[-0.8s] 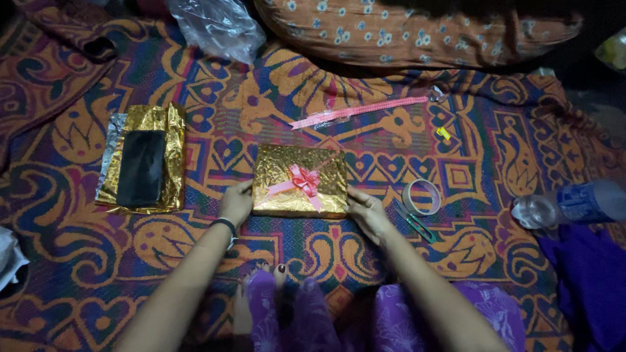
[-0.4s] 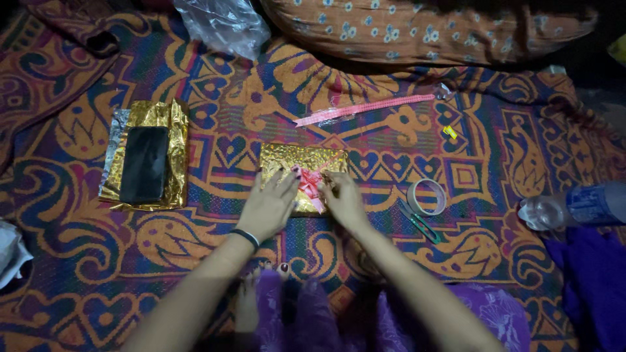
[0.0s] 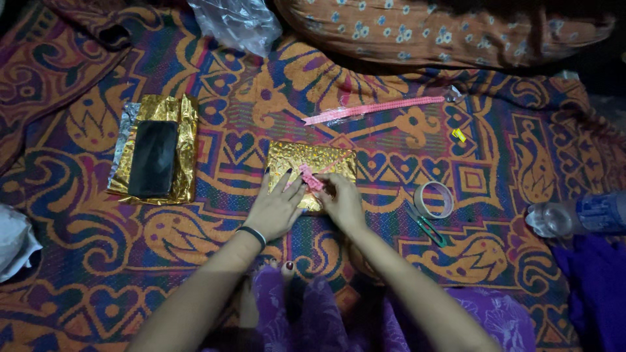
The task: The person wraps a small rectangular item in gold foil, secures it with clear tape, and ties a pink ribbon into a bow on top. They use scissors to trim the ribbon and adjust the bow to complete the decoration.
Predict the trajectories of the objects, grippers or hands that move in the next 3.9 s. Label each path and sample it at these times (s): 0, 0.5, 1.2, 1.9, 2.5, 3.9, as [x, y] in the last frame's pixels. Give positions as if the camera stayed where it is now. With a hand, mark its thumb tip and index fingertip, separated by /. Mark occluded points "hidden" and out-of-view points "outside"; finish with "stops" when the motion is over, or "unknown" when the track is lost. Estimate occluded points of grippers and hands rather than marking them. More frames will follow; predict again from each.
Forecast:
left hand: [302, 208]/[302, 185] [300, 211]/[302, 185] [300, 211]/[301, 175] [305, 206]/[314, 173] [315, 215]/[301, 157] [286, 183]/[282, 180]
right hand: [318, 192]/[319, 176] [317, 198]/[328, 162] [318, 195]/[332, 166] [322, 192]/[319, 181] [318, 185]/[322, 169] [326, 202]/[353, 188]

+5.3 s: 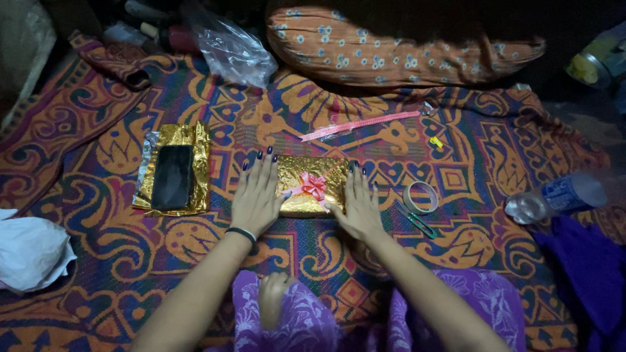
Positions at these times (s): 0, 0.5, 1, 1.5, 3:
left hand: [285, 194]/[272, 161] [285, 181]/[269, 148] [284, 180]/[270, 148] [285, 179]/[271, 145] [278, 176]/[263, 144]

